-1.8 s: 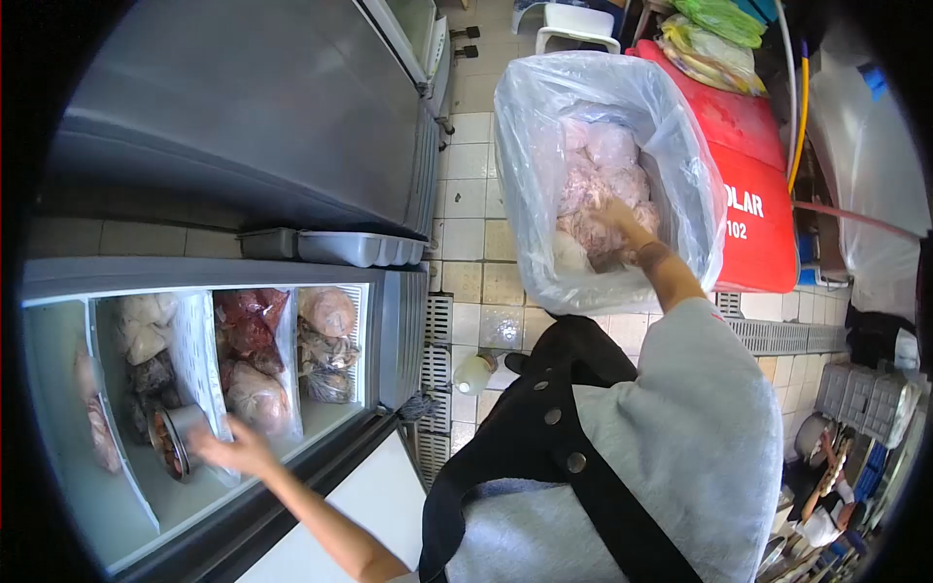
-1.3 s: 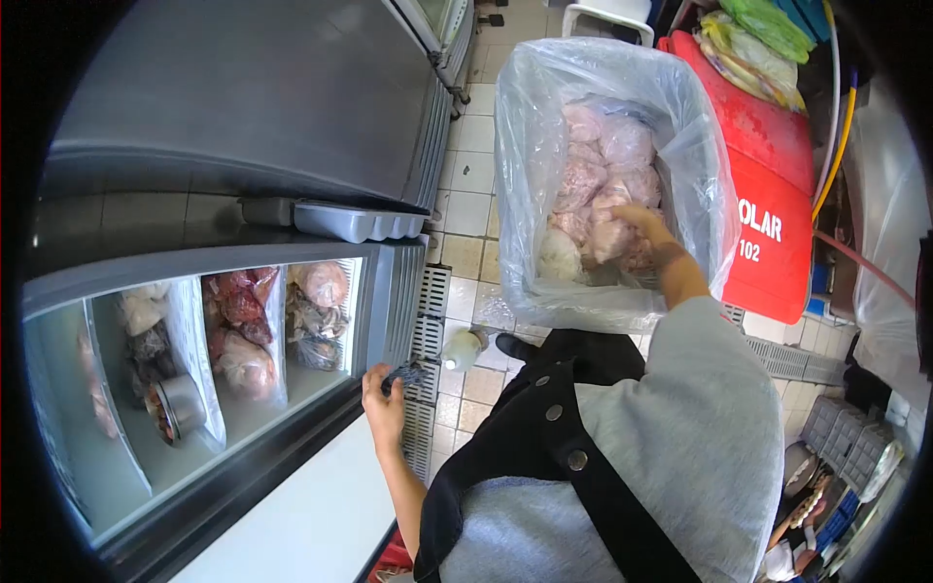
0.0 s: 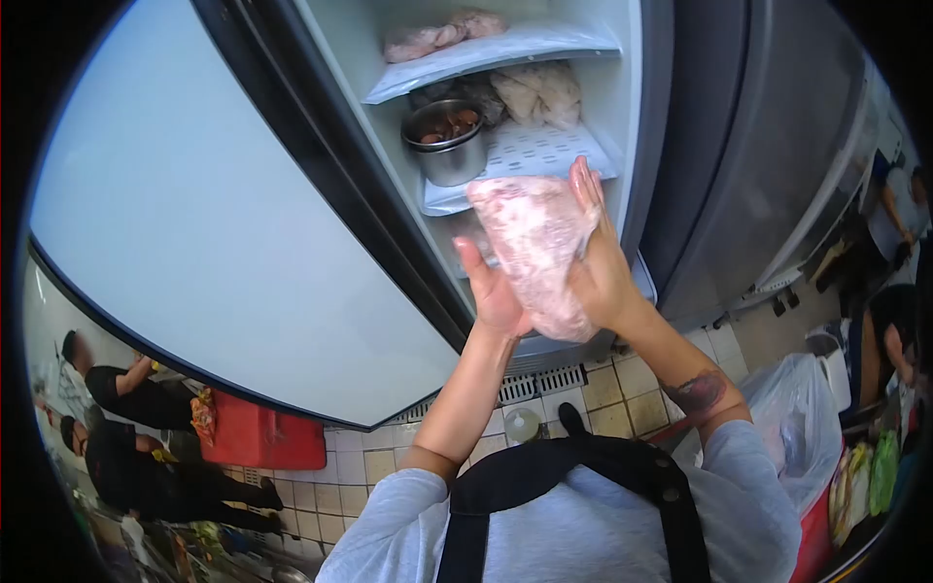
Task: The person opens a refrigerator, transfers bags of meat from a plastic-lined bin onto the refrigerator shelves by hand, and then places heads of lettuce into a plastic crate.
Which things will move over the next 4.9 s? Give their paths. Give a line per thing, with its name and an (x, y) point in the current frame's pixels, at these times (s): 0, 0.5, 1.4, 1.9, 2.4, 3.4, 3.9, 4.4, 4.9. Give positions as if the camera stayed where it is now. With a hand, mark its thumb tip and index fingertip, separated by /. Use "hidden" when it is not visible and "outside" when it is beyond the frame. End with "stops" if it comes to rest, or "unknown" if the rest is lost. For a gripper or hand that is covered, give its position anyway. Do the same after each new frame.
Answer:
tapered bag of pink meat: (536, 251) (508, 73) (521, 18) stops
round knotted bag of meat: hidden hidden hidden hidden hidden (721, 503) (807, 439) (705, 332) (534, 272)
left hand: (453, 241)/(538, 197) (442, 42)/(469, 27) (471, 48)/(454, 49) (471, 49)/(457, 51) (476, 40)/(472, 33) (585, 382)/(588, 371) (741, 425)/(737, 433) (696, 319)/(696, 296) (504, 254)/(508, 227)
right hand: (554, 268)/(575, 181) (525, 59)/(502, 60) (494, 19)/(509, 14) (502, 4)/outside (794, 350)/(797, 327) (733, 502)/(733, 500) (802, 460)/(809, 449) (721, 378)/(763, 332) (556, 266)/(545, 243)

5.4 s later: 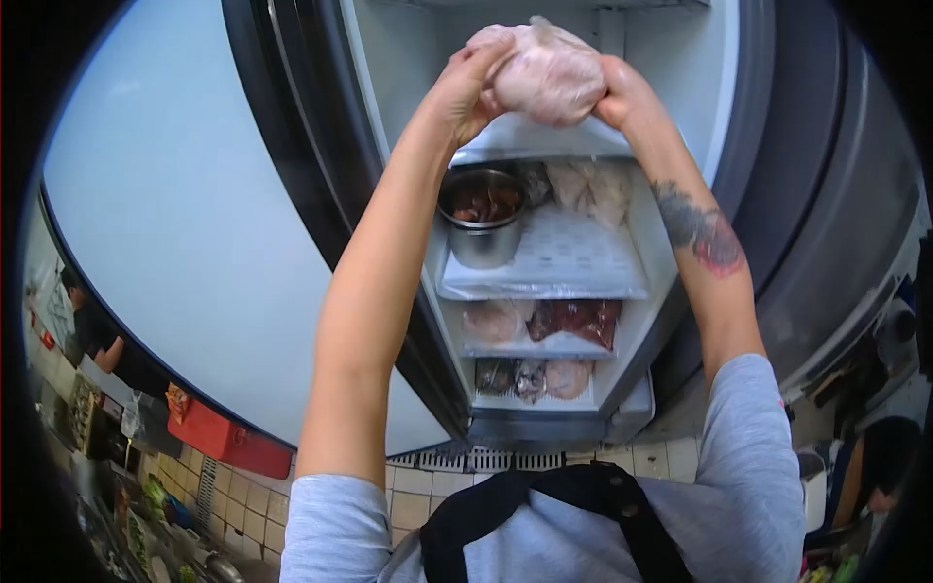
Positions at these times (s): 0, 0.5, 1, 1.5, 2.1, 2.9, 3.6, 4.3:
round knotted bag of meat: (542, 76) (576, 69) (572, 71) (573, 72) (578, 72) stops
long flat bag of meat: (487, 98) (494, 97) (502, 101) (497, 77) (494, 77) (462, 137) (583, 230) (590, 109)
left hand: (510, 46)/(506, 52) (482, 92)/(464, 70) (490, 110)/(500, 86) (484, 79)/(507, 55) (480, 79)/(491, 63) (476, 186)/(380, 53) (517, 207)/(511, 183) (536, 106)/(558, 93)
right hand: (565, 53)/(549, 51) (585, 33)/(583, 31) (566, 81)/(559, 63) (567, 82)/(558, 59) (584, 84)/(568, 57) (632, 179)/(621, 123) (681, 215)/(698, 174) (666, 123)/(651, 115)

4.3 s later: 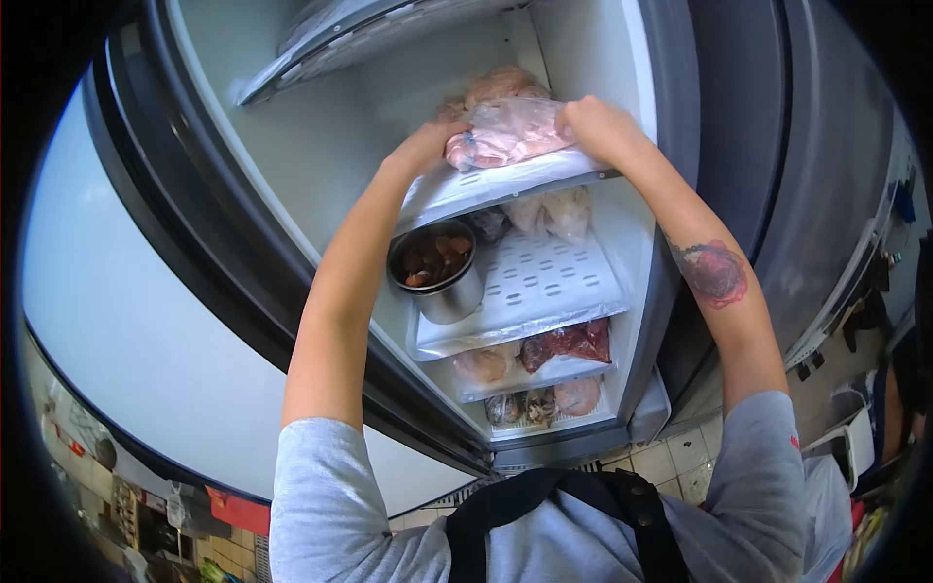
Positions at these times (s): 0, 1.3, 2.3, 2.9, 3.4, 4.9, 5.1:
oval bag of pink meat: hidden (756, 573) (685, 530) (528, 446) (414, 122) (394, 149) (394, 149)
left hand: (451, 149)/(470, 127) (550, 548)/(566, 523) (657, 528)/(699, 504) (510, 463)/(526, 418) (329, 127)/(366, 127) (386, 196)/(378, 190) (397, 216)/(381, 191)
right hand: (584, 125)/(567, 120) (755, 577)/outside (665, 574)/(704, 529) (485, 490)/(481, 398) (404, 95)/(389, 107) (785, 435)/(789, 413) (815, 554)/(814, 552)

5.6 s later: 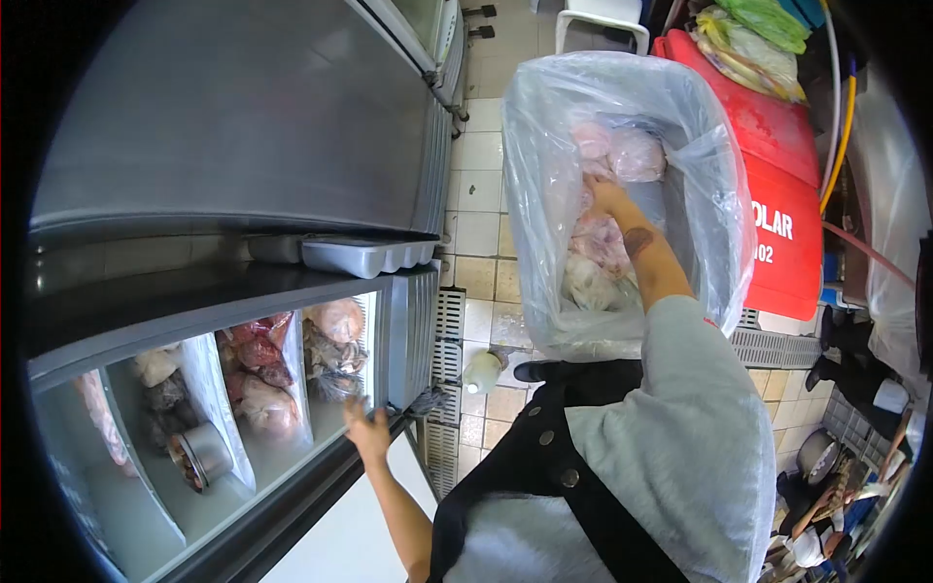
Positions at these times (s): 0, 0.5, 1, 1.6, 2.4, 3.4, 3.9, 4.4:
plump bag of pink meat: (598, 236) (594, 230) (637, 249) (269, 488) (94, 466) (112, 441) stops
left hand: (378, 412)/(365, 400) (436, 407)/(429, 394) (522, 364)/(523, 334) (294, 538)/(267, 461) (157, 514)/(159, 516) (157, 517)/(158, 520) (159, 520)/(160, 516) (181, 517)/(168, 525)
right hand: (584, 213)/(584, 170) (578, 225)/(579, 204) (677, 282)/(651, 232) (330, 518)/(247, 480) (86, 475)/(88, 474) (120, 468)/(111, 455) (110, 498)/(98, 485) (611, 188)/(617, 173)

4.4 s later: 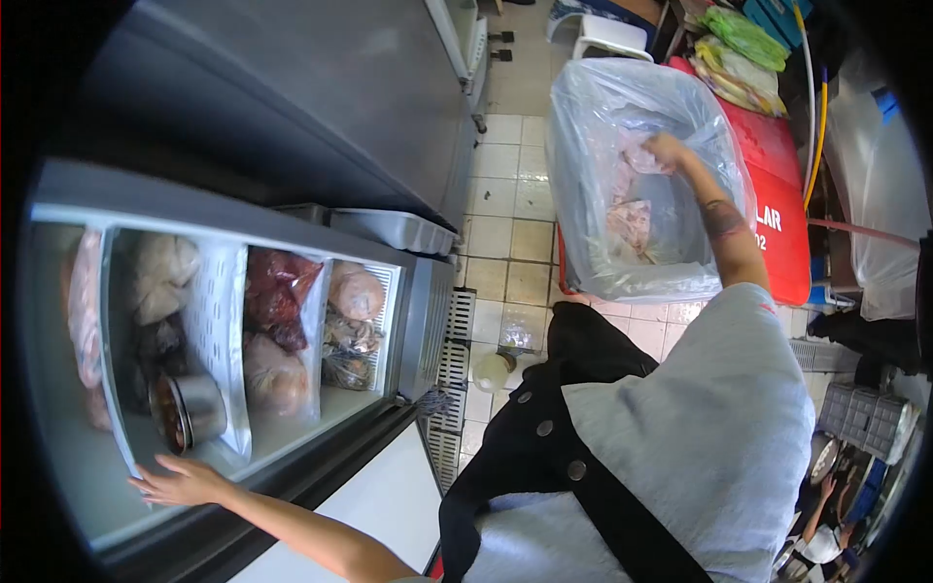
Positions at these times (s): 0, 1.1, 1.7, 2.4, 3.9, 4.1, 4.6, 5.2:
meat bag with blue print: (628, 227) (645, 220) (460, 248) (376, 385) (55, 376) (54, 387) (76, 407) (77, 400)
left hand: (154, 454)/(132, 464) (534, 279)/(530, 265) (416, 282)/(448, 219) (361, 409)/(341, 398) (121, 463)/(114, 470) (124, 450)/(116, 462) (122, 447)/(117, 461) (128, 454)/(122, 464)
right hand: (639, 159)/(642, 151) (658, 229)/(655, 223) (543, 305)/(524, 288) (377, 396)/(356, 371) unknown

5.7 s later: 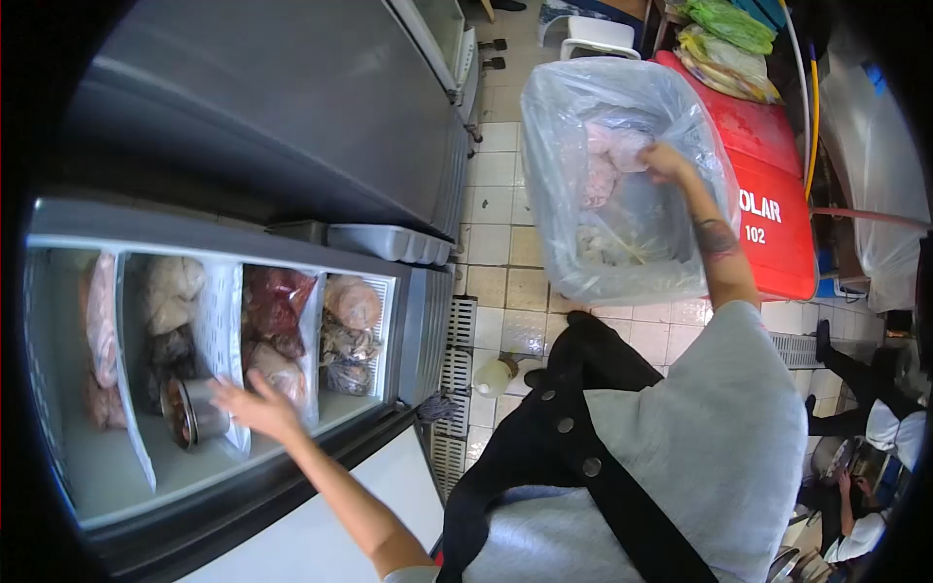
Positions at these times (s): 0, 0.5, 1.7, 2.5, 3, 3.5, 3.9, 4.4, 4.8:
bag of pale pink meat: (598, 181) (595, 178) (586, 131) (67, 349) (87, 349) hidden hidden hidden hidden
bag of whitish meat: (604, 245) (604, 245) (604, 245) (604, 245) (604, 245) (604, 245) (604, 245) (598, 251) (621, 201)
left hand: (251, 372)/(219, 374) (489, 399)/(473, 390) (496, 363)/(482, 347) (394, 466)/(389, 464) (420, 457)/(423, 460) (404, 435)/(400, 429) (470, 473)/(468, 471) (480, 395)/(472, 388) (507, 331)/(498, 320)
right hand: (635, 154)/(636, 158) (582, 173)/(585, 147) (620, 117)/(595, 111) unknown

